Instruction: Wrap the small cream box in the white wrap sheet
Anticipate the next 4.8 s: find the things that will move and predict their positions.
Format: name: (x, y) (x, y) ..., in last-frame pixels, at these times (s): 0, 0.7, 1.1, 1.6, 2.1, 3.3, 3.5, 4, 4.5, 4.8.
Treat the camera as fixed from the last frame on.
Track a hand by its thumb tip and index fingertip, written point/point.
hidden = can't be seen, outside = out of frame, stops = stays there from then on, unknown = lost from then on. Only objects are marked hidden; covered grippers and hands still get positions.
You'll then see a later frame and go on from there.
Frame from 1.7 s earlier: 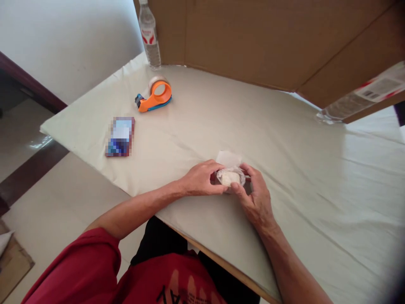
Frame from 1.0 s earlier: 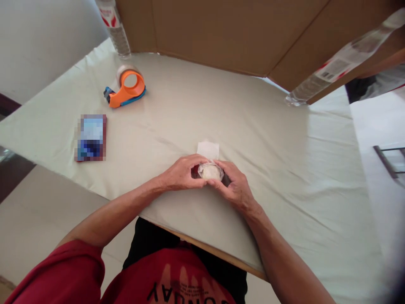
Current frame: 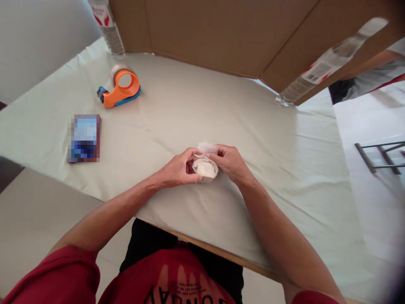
small cream box: (206, 170) (204, 169) (202, 168) (200, 167) (197, 169) (198, 158) (201, 159) (200, 159) stops
white wrap sheet: (206, 163) (204, 165) (202, 165) (200, 166) (197, 168) (198, 160) stops
left hand: (200, 178)/(203, 158) (200, 176)/(201, 154) (200, 176)/(200, 144) (202, 172)/(196, 161) (198, 167)/(196, 160) (199, 164)/(201, 154) (199, 164)/(200, 152) (199, 163)/(199, 150) (196, 170)/(200, 141) (195, 166)/(200, 141)
right hand: (206, 155)/(207, 158) (206, 171)/(203, 159) (199, 174)/(199, 159) (199, 172)/(198, 156) (201, 169)/(193, 159) (200, 161)/(197, 154) (201, 160)/(199, 150) (201, 162)/(201, 148) (200, 164)/(203, 143) (198, 164)/(200, 147)

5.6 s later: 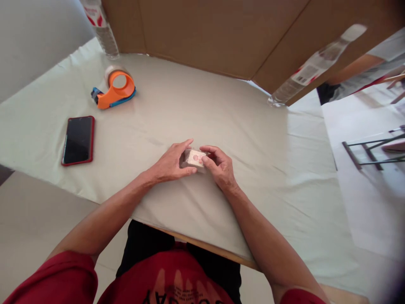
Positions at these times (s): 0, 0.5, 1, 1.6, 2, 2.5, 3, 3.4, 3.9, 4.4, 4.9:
small cream box: (196, 158) (193, 159) (196, 158) (186, 169) (188, 170) (190, 163) (190, 163) (190, 163) (190, 163) (219, 157) (253, 173)
white wrap sheet: (196, 160) (196, 160) (196, 155) (195, 150) (194, 150) (200, 151) (197, 150) (198, 152) (196, 150) (195, 156) (194, 160)
left hand: (195, 171)/(195, 139) (192, 168)/(196, 141) (192, 167)/(198, 138) (189, 151)/(189, 137) (188, 148)/(188, 139) (177, 149)/(180, 146) (178, 145)/(182, 133) (179, 141)/(184, 142) (180, 142)/(180, 139) (174, 166)/(172, 171) (179, 176)/(175, 177)
right hand: (202, 157)/(201, 149) (195, 149)/(197, 155) (202, 139)/(202, 146) (208, 102)/(208, 113) (199, 149)/(201, 143) (214, 142)/(211, 144) (201, 154)/(202, 144) (209, 158)/(201, 168) (205, 148)/(204, 138) (219, 165)/(220, 149) (240, 170)/(237, 156)

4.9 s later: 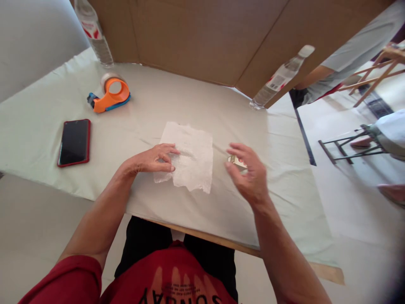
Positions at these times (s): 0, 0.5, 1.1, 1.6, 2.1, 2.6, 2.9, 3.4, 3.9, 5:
small cream box: (238, 164) (238, 161) (238, 161) (238, 161) (190, 157) stops
white wrap sheet: (187, 156) (189, 155) (187, 156) (187, 156) (187, 156) (187, 156) (187, 156) (186, 156) (188, 145) (188, 146)
left hand: (174, 171)/(170, 173) (180, 175)/(182, 156) (182, 169)/(186, 157) (183, 176)/(187, 157) (181, 176)/(187, 147) (180, 175)/(186, 147) (180, 174)/(185, 148) (179, 160)/(184, 147) (185, 158)/(182, 153) (185, 152)/(180, 156)
right hand: (227, 162)/(224, 150) (191, 172)/(194, 154) (190, 173)/(191, 154) (235, 163)/(237, 155) (189, 164)/(187, 150) (190, 165)/(188, 148) (190, 164)/(188, 148) (192, 183)/(187, 182) (194, 155)/(194, 157) (199, 149)/(197, 149)

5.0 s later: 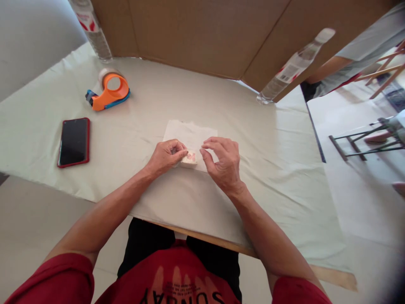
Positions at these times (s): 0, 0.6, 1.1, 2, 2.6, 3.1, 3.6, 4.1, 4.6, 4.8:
small cream box: (189, 158) (175, 158) (177, 158) (188, 157) (192, 157) (191, 159) (193, 163) (194, 163) (192, 164) (190, 163)
white wrap sheet: (189, 145) (190, 145) (189, 145) (196, 144) (202, 145) (201, 149) (197, 150) (195, 148) (194, 147) (191, 146)
left hand: (187, 152)/(181, 156) (171, 151)/(172, 143) (169, 155)/(161, 152) (180, 154)/(176, 151) (185, 156)/(187, 156) (184, 156)/(190, 153) (188, 161)/(192, 158) stops
right hand: (201, 148)/(199, 148) (186, 161)/(182, 157) (186, 161)/(181, 158) (184, 162)/(182, 145) (194, 159)/(186, 144) (222, 165)/(223, 157) (207, 158)/(212, 150) (205, 157)/(210, 141) (198, 153)/(205, 137) (194, 156)/(199, 139)

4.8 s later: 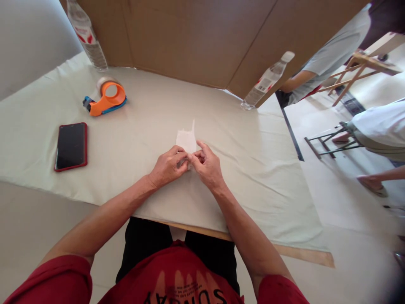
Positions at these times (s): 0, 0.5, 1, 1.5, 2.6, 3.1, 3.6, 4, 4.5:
white wrap sheet: (187, 146) (188, 146) (187, 149) (187, 149) (187, 153) (186, 165) (187, 167) (188, 162) (188, 160)
left hand: (185, 160)/(189, 159) (186, 161)/(189, 152) (187, 161)/(190, 150) (187, 161)/(192, 156) (186, 160)/(180, 142) (187, 164)/(184, 158) (185, 170)/(187, 157) (187, 165)/(184, 159) (189, 165)/(183, 163)
right hand: (190, 155)/(193, 140) (189, 167)/(186, 146) (198, 153)/(194, 150) (199, 143)/(198, 141) (190, 149)/(186, 151) (187, 173)/(183, 160) (194, 171)/(185, 162) (192, 167)/(188, 157) (188, 168)/(188, 155)

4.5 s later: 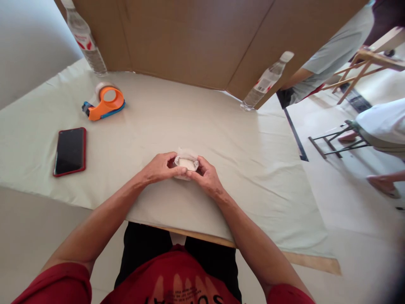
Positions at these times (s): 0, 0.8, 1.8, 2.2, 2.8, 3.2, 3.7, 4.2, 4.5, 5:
white wrap sheet: (186, 163) (186, 162) (186, 164) (187, 167) (186, 168) (187, 169) (185, 171) stops
left hand: (187, 169)/(181, 166) (185, 169)/(181, 143) (187, 171)/(184, 144) (188, 174)/(187, 147) (187, 174)/(188, 149) (188, 171)/(190, 159) (188, 170)/(188, 166) stops
right hand: (185, 172)/(186, 159) (187, 171)/(194, 150) (185, 171)/(187, 158) (197, 158)/(195, 154) (192, 159)/(190, 157) (191, 159)/(187, 162) (190, 164)/(186, 168) (189, 166)/(184, 167) (190, 167)/(184, 167) (188, 171)/(185, 170)

